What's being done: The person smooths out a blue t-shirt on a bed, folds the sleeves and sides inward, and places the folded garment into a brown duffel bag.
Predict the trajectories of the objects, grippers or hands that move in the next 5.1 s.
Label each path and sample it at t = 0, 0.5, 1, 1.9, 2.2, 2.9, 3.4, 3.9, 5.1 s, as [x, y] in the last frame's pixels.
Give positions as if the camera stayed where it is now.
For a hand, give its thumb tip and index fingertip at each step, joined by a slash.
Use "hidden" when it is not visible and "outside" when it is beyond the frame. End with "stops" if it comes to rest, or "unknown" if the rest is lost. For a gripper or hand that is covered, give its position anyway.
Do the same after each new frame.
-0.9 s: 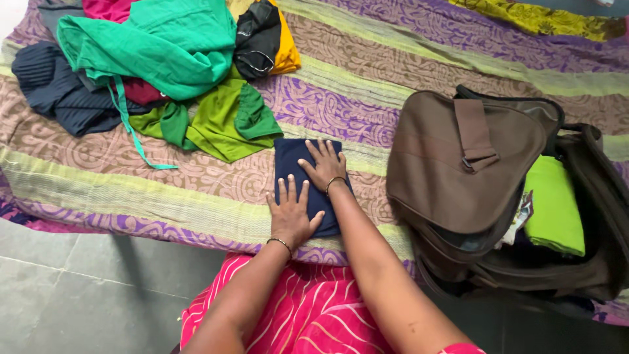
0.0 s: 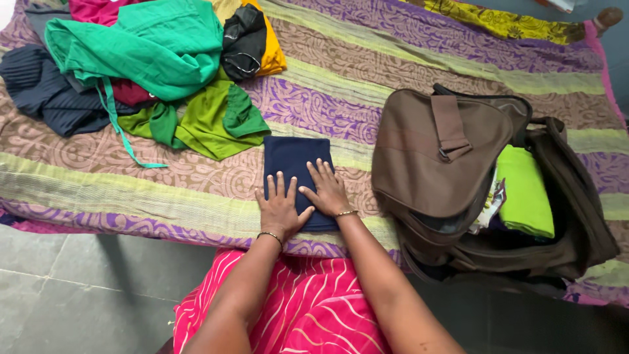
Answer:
folded navy blue t-shirt: [300, 182] [300, 182] [306, 183] [316, 182] [369, 172] [602, 185] [514, 174] [524, 172] [497, 176]
left hand: [312, 209]/[293, 177] [312, 209]/[292, 177] [310, 208]/[291, 176] [297, 190]/[278, 172] [287, 182]/[280, 179] [415, 196]/[412, 174] [499, 254]/[520, 232] [524, 239]/[520, 183] [481, 236]/[490, 199]
right hand: [301, 190]/[310, 163] [308, 184]/[326, 160] [327, 182]/[323, 181] [333, 190]/[331, 173] [386, 182]/[385, 156] outside [526, 185]/[519, 174] [527, 173]/[545, 146] [494, 163]/[500, 148]

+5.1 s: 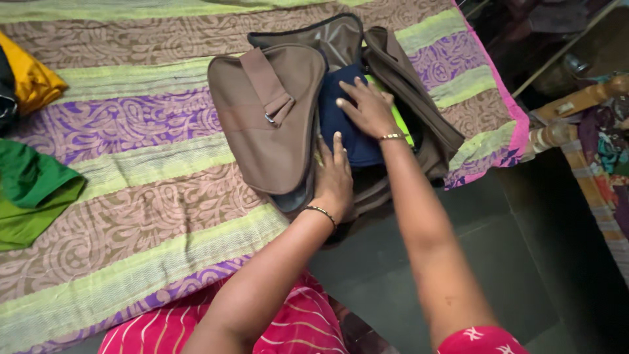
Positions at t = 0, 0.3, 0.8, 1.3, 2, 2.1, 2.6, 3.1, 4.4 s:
brown duffel bag: [332, 123] [332, 123] [332, 123] [332, 123] [332, 123] [332, 123] [332, 123] [332, 123] [377, 123]
left hand: [348, 188]/[343, 146] [348, 177]/[345, 146] [349, 199]/[342, 153] [346, 189]/[341, 147] [343, 191]/[338, 149] [343, 192]/[340, 152] [334, 190]/[345, 152] [334, 191]/[344, 158] [325, 203]/[283, 165]
right hand: [340, 104]/[343, 84] [346, 111]/[347, 86] [347, 112]/[347, 87] [350, 127]/[362, 95] [348, 125]/[361, 95] [348, 127]/[361, 95] [357, 131]/[390, 104] [370, 133]/[379, 111] [503, 130]/[509, 122]

